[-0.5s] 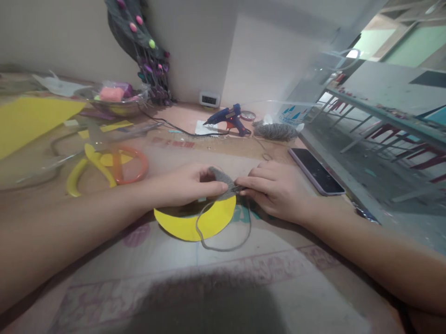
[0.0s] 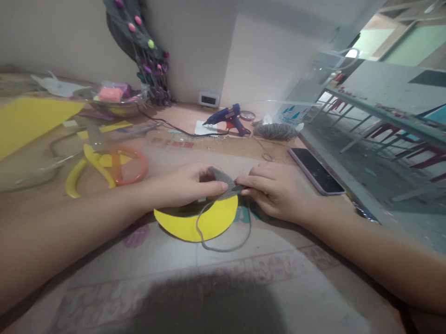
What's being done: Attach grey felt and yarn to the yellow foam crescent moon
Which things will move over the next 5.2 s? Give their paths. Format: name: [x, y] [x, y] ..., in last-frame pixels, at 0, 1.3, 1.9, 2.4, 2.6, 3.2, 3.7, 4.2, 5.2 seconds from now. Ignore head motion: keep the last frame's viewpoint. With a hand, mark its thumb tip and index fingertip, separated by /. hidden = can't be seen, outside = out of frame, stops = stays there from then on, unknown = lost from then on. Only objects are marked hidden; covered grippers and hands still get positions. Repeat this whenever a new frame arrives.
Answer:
small metal thread snips: [241, 187] [241, 190] [252, 184] [250, 186] [250, 185] [252, 188] [250, 187] [244, 186] [242, 187]
right hand: [243, 191]/[236, 185] [240, 193]/[235, 188] [238, 190]/[241, 185] [237, 193]/[238, 197] [237, 192]/[237, 196] [238, 195]/[238, 196] [237, 194]/[236, 191] [243, 191]/[236, 184] [243, 190]/[237, 184]

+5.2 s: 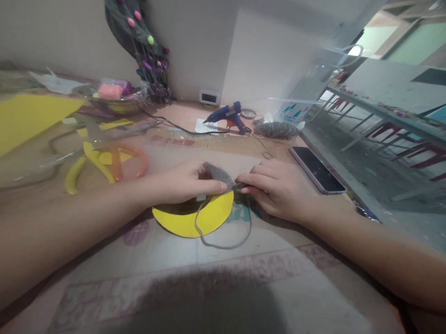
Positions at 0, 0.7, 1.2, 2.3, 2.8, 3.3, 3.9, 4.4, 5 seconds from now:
small metal thread snips: [242, 186] [244, 185] [243, 187] [254, 182] [251, 190] [251, 188] [251, 188] [246, 181] [242, 185]
left hand: [230, 188]/[227, 195] [227, 187]/[225, 196] [225, 187]/[216, 198] [229, 187]/[221, 196] [234, 192]/[226, 198] stops
right hand: [243, 188]/[238, 182] [243, 189]/[237, 182] [242, 191]/[237, 183] [237, 192]/[239, 191] [235, 197]/[233, 196] [235, 195]/[233, 195] [235, 194]/[233, 193] [247, 187]/[239, 180] [242, 190]/[238, 182]

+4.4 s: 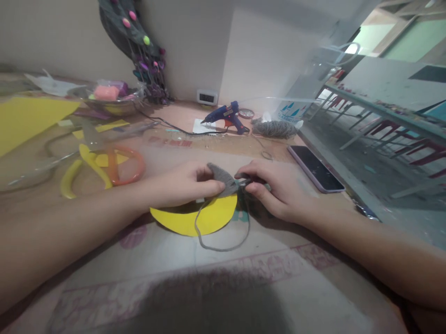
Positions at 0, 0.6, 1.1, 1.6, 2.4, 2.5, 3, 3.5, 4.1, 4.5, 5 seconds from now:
right hand: [245, 187]/[237, 180] [239, 190]/[236, 183] [240, 190]/[237, 183] [239, 191]/[237, 185] [237, 194]/[234, 186] [237, 194]/[234, 186] [237, 192]/[235, 188] [232, 189]/[239, 190] [232, 193]/[238, 197] [234, 194]/[237, 196] [234, 197]/[237, 195]

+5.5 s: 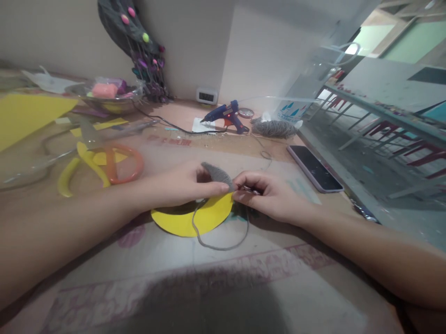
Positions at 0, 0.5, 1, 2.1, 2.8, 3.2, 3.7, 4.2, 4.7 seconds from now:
small metal thread snips: [247, 190] [247, 191] [246, 192] [248, 187] [249, 188] [243, 181] stops
left hand: [228, 191]/[223, 197] [225, 188]/[221, 195] [225, 194]/[221, 196] [225, 193]/[220, 196] [227, 192]/[220, 196] [222, 190]/[223, 193] [221, 189]/[226, 191] [219, 190]/[223, 194] [222, 188]/[225, 192]
right hand: [232, 197]/[232, 197] [231, 197]/[231, 197] [230, 199]/[232, 200] [230, 195]/[232, 195] [232, 190]/[234, 196] [244, 186]/[235, 178] [241, 188]/[234, 182] [242, 187]/[236, 181] [240, 185]/[236, 180]

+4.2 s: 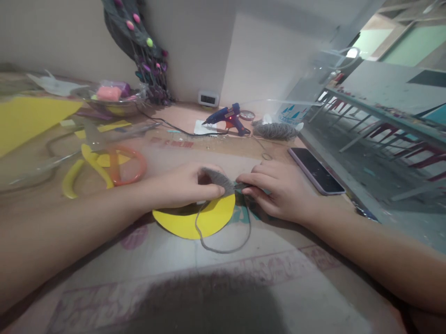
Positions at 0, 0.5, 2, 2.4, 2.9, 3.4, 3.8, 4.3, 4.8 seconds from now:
yellow foam crescent with grey wrapped tip: [210, 219] [212, 217] [221, 192] [222, 192] [222, 193] [216, 181] [211, 182] stops
grey yarn strand: [222, 252] [222, 251] [221, 227] [219, 228] [220, 225] [227, 213] [233, 201] stops
blue hot glue gun: [226, 115] [226, 115] [226, 115] [227, 114] [237, 96] [275, 149] [258, 170] stops
small metal thread snips: [243, 186] [244, 184] [243, 153] stops
left hand: [221, 192]/[225, 195] [224, 190]/[227, 194] [225, 161]/[214, 174] [222, 157]/[217, 162] [222, 156]/[216, 164] [210, 144]/[206, 152] [205, 143]/[202, 151] stops
right hand: [245, 189]/[238, 183] [243, 187]/[238, 182] [260, 149]/[254, 138] [242, 126]/[243, 114] [233, 109]/[236, 112] [257, 161]/[253, 162] [244, 181]/[244, 181] [243, 177]/[249, 180] [242, 178]/[250, 180]

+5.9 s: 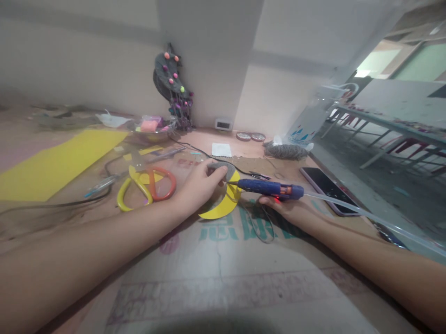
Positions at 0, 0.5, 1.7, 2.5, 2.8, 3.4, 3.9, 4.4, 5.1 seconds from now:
blue hot glue gun: [270, 189] [270, 188] [271, 189] [272, 187] [273, 185] [275, 184] [276, 182] [277, 178] [280, 179]
right hand: [257, 197]/[263, 198] [257, 197]/[261, 198] [258, 196]/[261, 196] [257, 194]/[260, 193] [257, 192]/[257, 191] [259, 188]/[264, 190] [260, 187]/[263, 188] [264, 184]/[268, 189] [267, 183]/[273, 196]

